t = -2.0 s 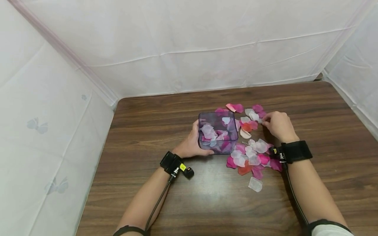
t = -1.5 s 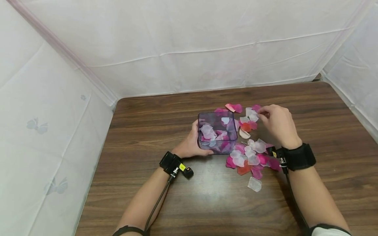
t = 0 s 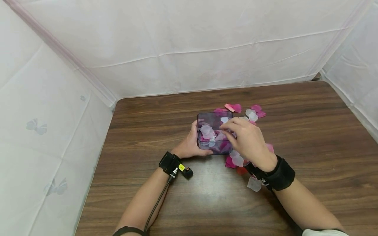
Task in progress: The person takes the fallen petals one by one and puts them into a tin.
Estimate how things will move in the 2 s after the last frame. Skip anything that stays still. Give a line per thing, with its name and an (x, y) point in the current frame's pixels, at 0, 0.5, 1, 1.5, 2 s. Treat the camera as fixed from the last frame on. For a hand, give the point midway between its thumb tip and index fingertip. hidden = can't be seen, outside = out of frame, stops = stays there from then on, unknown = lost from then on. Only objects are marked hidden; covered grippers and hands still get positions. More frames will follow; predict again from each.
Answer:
right hand: (218, 132) (239, 116) (249, 124) (250, 129) (254, 121)

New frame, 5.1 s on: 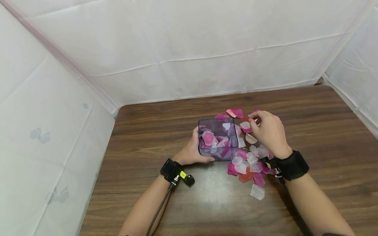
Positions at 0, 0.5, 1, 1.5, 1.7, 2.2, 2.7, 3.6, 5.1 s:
red petal: (245, 119) (224, 130) (222, 135) stops
magenta petal: (246, 130) (246, 130) (246, 130) (246, 130) (246, 130) (246, 130) (248, 124) (248, 124) (226, 145)
cream petal: (250, 139) (250, 139) (250, 139) (250, 139) (250, 139) (241, 134) (248, 132) (243, 128) hidden
right hand: (247, 119) (228, 129) (223, 132) (245, 123) (247, 129) (244, 131) (246, 126) (246, 123) (223, 135)

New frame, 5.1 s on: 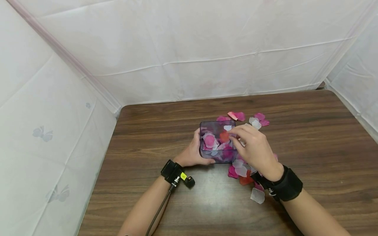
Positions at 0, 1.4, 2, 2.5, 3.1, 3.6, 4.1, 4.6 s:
cream petal: hidden (248, 143) (246, 132) (238, 126) (224, 136) (224, 143) stops
right hand: (225, 137) (246, 144) (245, 133) (237, 130) (223, 139) (225, 137) (250, 120) (253, 132)

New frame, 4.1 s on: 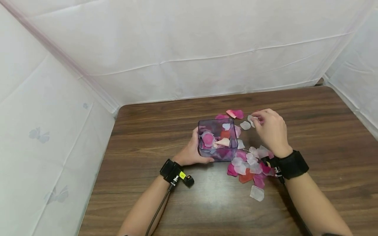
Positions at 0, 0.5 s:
right hand: (248, 118) (252, 129)

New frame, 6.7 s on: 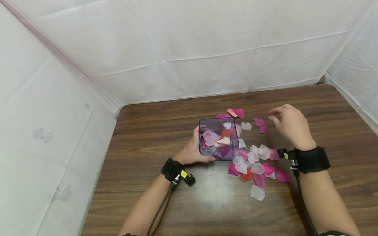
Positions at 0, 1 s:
right hand: (265, 116) (263, 125)

